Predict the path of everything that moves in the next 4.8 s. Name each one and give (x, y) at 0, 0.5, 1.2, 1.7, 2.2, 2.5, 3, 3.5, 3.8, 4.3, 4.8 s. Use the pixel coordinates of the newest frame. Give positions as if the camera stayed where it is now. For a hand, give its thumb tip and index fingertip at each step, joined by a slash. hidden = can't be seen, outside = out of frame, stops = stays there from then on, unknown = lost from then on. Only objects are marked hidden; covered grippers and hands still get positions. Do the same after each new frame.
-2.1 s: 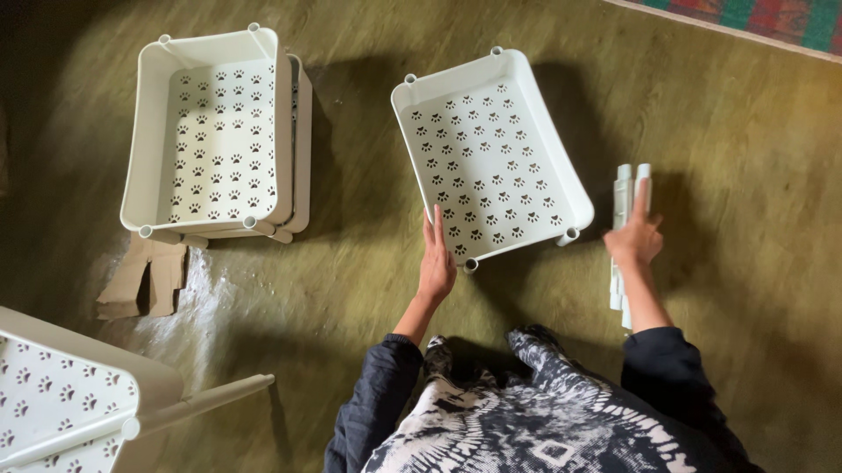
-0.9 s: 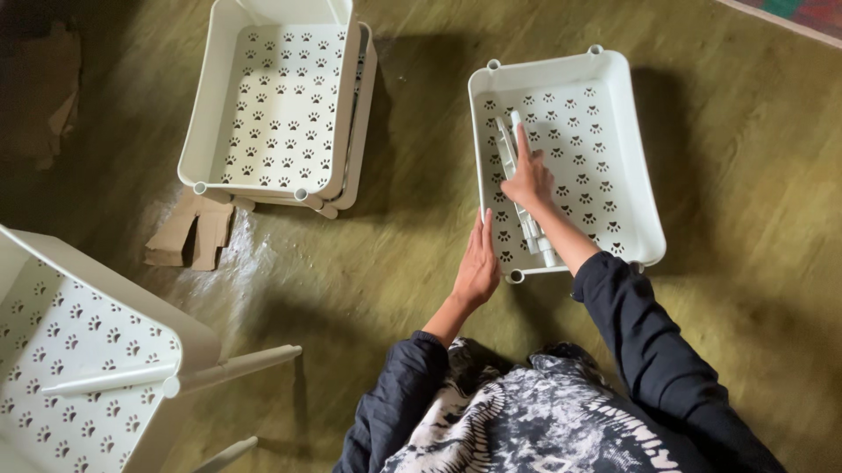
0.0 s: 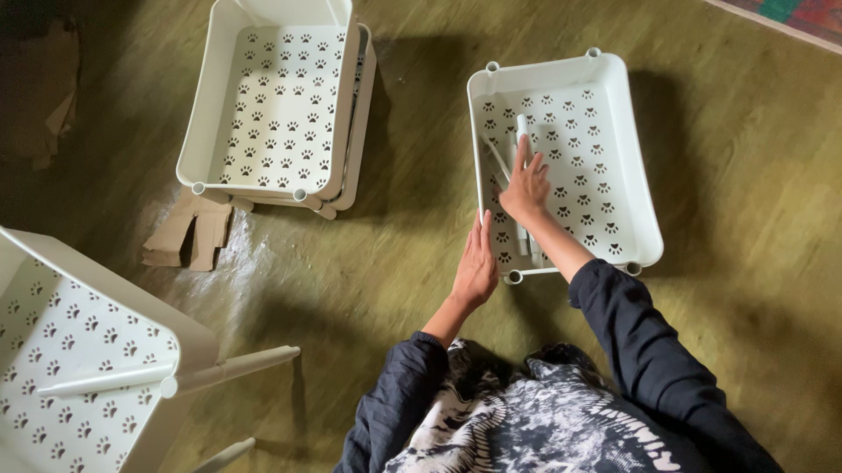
bundle of white plastic rods: (518, 192) (510, 184) (514, 195) (514, 201) (546, 182) (645, 172) (797, 218) (813, 239) (813, 257) stops
white paw-print basket: (562, 164) (562, 166) (558, 167) (552, 166) (588, 155) (693, 154) (836, 228) (833, 245) (827, 258) stops
left hand: (490, 261)/(484, 211) (491, 257)/(486, 211) (488, 254)/(484, 213) (491, 257)/(488, 212) (520, 248)/(537, 216) (588, 235)/(605, 209) (695, 258)/(716, 231) (705, 267)/(734, 237) (707, 261)/(734, 229) (630, 225)/(641, 184) (461, 196)/(428, 154)
right hand: (503, 192)/(529, 136) (497, 210)/(522, 160) (509, 204)/(518, 170) (640, 224)/(653, 216) (681, 224)/(685, 230) (775, 251)/(778, 257) outside outside outside (767, 229)/(816, 212) (539, 173)/(551, 143)

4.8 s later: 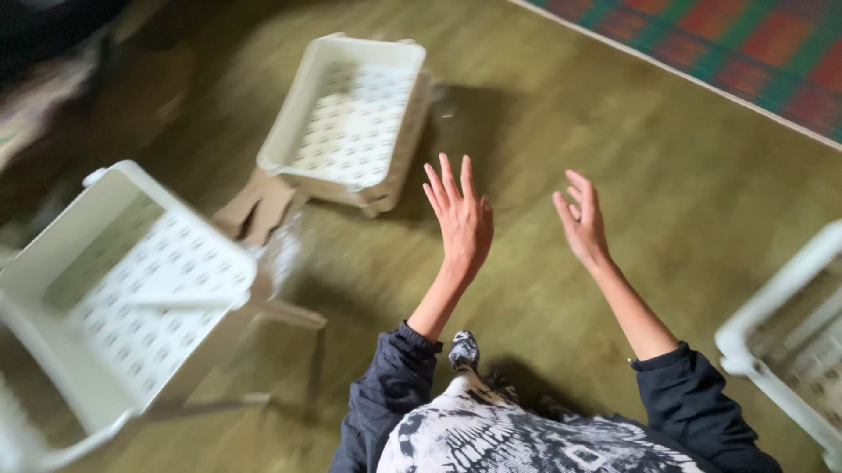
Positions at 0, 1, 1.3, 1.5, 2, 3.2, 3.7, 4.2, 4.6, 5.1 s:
white paw-print basket with handle: (125, 296) (119, 285) (117, 285) (110, 288) (106, 252) (596, 80) (644, 97) (690, 85) (686, 92) (705, 90)
white plastic rod: (178, 302) (149, 302) (157, 302) (151, 303) (139, 277) (572, 119) (635, 119) (676, 67) (624, 77) (516, 143)
white plastic rod: (287, 313) (287, 313) (287, 313) (287, 313) hidden (591, 233) (622, 244) (668, 234) (655, 237) (688, 229)
white plastic rod: (217, 405) (217, 405) (217, 405) (217, 405) (201, 376) (484, 197) (517, 204) (558, 192) (566, 188) (574, 183)
left hand: (485, 202)/(464, 158) (245, 258)/(237, 274) (241, 256)/(247, 280) (241, 259)/(245, 283) (267, 249)/(259, 267) (609, 185)/(601, 164) (622, 197)/(631, 160) (631, 150)/(651, 122) (585, 177)/(587, 139) (521, 211)/(507, 180)
right hand: (557, 196)/(571, 172) (248, 240)/(264, 225) (259, 240)/(263, 252) (260, 244)/(262, 250) (300, 234)/(294, 237) (652, 198)/(647, 184) (679, 215)/(674, 214) (728, 196)/(721, 189) (733, 192)/(713, 187) (779, 182)/(770, 178)

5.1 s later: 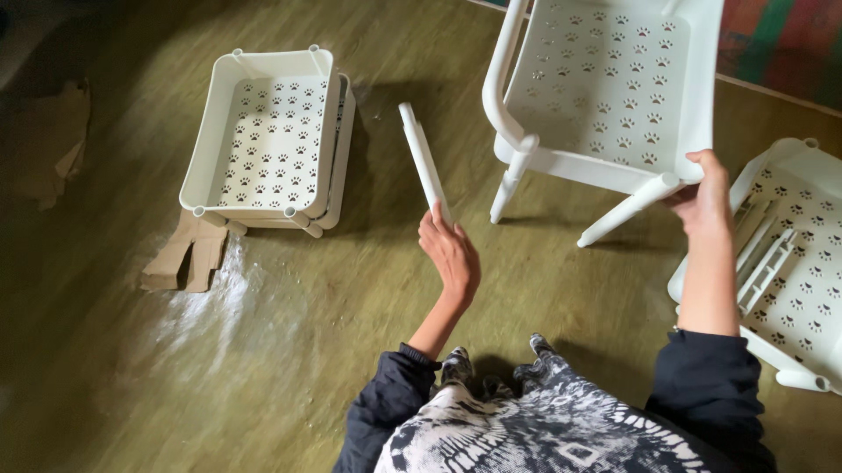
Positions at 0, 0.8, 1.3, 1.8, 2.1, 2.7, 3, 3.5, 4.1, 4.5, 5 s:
white paw-print basket with handle: (605, 81) (604, 83) (605, 113) (614, 119) (624, 119) (606, 109) (600, 104) (589, 107) (594, 95) (604, 94) (548, 124)
white plastic rod: (428, 171) (465, 242) (468, 238) (468, 238) (468, 238) (468, 238) (468, 238) (469, 239) (470, 240) (459, 261) (444, 244)
white plastic rod: (622, 214) (625, 207) (649, 238) (652, 252) (661, 253) (648, 240) (656, 234) (640, 240) (655, 214) (676, 218) (616, 229)
white plastic rod: (507, 188) (498, 193) hidden hidden hidden hidden (513, 248) (510, 245) (505, 227) (553, 233) (550, 252)
left hand: (458, 228)/(436, 201) (466, 279)/(454, 252) (556, 211)/(536, 165) (562, 234)/(544, 183) (563, 234)/(545, 186) (547, 221)/(535, 183) (546, 219)/(513, 164) (526, 212)/(494, 170) (492, 256)/(475, 218) (458, 270)/(457, 251) (452, 232)/(431, 220)
right hand: (693, 155)/(685, 151) (489, 140)/(501, 125) (496, 171)/(505, 174) (499, 183)/(515, 190) (507, 186)/(521, 200) (522, 180)/(527, 165) (593, 167)/(601, 153) (611, 243)/(644, 230) (631, 211)/(637, 227) (651, 186)/(659, 211) (584, 205)/(589, 217)

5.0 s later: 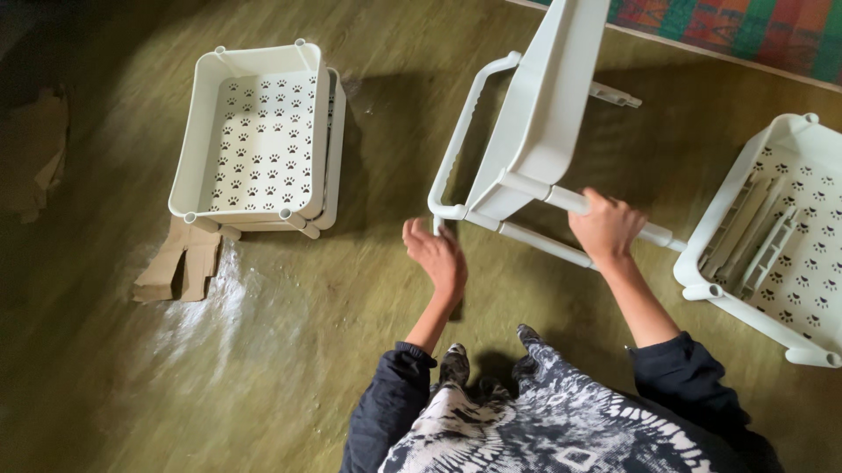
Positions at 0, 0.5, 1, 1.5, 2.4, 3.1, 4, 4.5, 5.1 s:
white paw-print basket with handle: (537, 112) (508, 96) (508, 102) (510, 98) (502, 90) (506, 87) (501, 89) (498, 87) (481, 90)
white plastic rod: (437, 243) (426, 265) stops
white plastic rod: (612, 218) (519, 219) (526, 230) (531, 233) (489, 299) (449, 276) stops
white plastic rod: (546, 244) (516, 247) (498, 238) (501, 249) (480, 249) (482, 225) (466, 221) (468, 216) (461, 230)
white plastic rod: (610, 95) (589, 93) (596, 96) (596, 99) (585, 105) (595, 97) (595, 97) (590, 90) (576, 101)
left hand: (444, 229)/(422, 218) (517, 132)/(466, 115) (512, 132)/(464, 117) (512, 134)/(464, 118) (488, 130)/(441, 110) (504, 128)/(453, 94) (459, 191)/(415, 165) (451, 191)/(416, 165) (413, 187)/(383, 157)
right hand: (578, 194)/(584, 207) (504, 212)/(513, 212) (502, 219)/(507, 221) (504, 225)/(519, 235) (471, 285)/(481, 279) (458, 251)/(468, 237) (468, 237)/(478, 229) (474, 236)/(477, 226) (473, 252)/(485, 238)

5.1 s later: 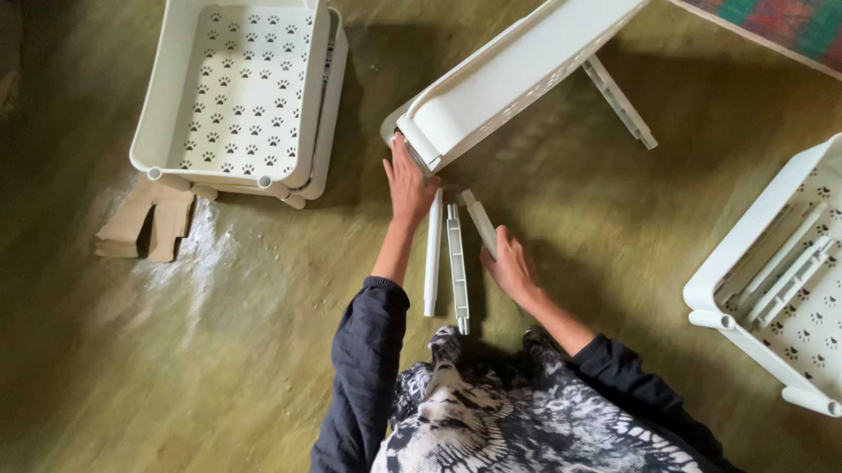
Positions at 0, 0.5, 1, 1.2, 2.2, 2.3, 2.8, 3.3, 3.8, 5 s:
white paw-print basket with handle: (516, 76) (528, 76) (523, 76) (515, 84) (485, 111) (490, 109) (485, 108) (482, 104) (421, 142) (448, 138)
white plastic rod: (489, 239) (488, 277) (514, 290) stops
white plastic rod: (620, 101) (624, 109) (620, 113) (618, 134) (592, 177) (595, 183) (587, 177) (585, 183) (584, 219) (518, 262)
left hand: (428, 175)/(400, 139) (515, 123)/(486, 73) (511, 112)/(467, 54) (496, 122)/(454, 60) (635, 119)/(659, 23) (651, 107)/(650, 13) (635, 93)/(638, 17) (633, 94)/(638, 19) (552, 139)/(553, 102) (406, 179)/(394, 170)
right hand: (485, 250)/(499, 236) (478, 254)/(490, 236) (521, 229)/(530, 212) (544, 217)/(555, 198) (582, 186)/(602, 178) (580, 185)/(601, 177) (576, 181)/(589, 184) (577, 184)/(588, 190) (575, 231)/(589, 232) (515, 275)/(531, 269)

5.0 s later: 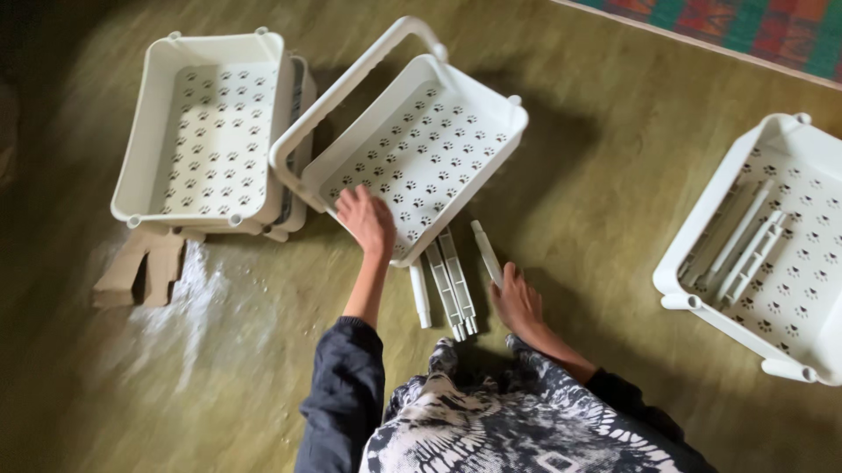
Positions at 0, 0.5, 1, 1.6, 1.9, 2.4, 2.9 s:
white paw-print basket with handle: (414, 158) (418, 162) (424, 157) (431, 154) (427, 148) stops
white plastic rod: (418, 282) (418, 282) (418, 282) (435, 281) (464, 280) (503, 252) (514, 239)
white plastic rod: (443, 286) (443, 286) (415, 284) (418, 282) (452, 278) (503, 252) (522, 237)
white plastic rod: (458, 280) (458, 280) (435, 278) (439, 275) (467, 272) (512, 244) (536, 232)
white plastic rod: (495, 269) (478, 286) (470, 273) (484, 281) (505, 273) (544, 238) (560, 226)
left hand: (378, 200)/(366, 193) (369, 220)/(345, 234) (378, 222)/(388, 233) (382, 218)/(392, 235) (382, 213)/(398, 231) (386, 211)/(396, 228) (391, 212)/(396, 231)
right hand: (493, 282)/(508, 275) (474, 288)/(485, 281) (416, 311)/(435, 269) (429, 313)/(436, 299) (465, 297)/(465, 292) (519, 275)/(522, 268) (535, 265)/(560, 204)

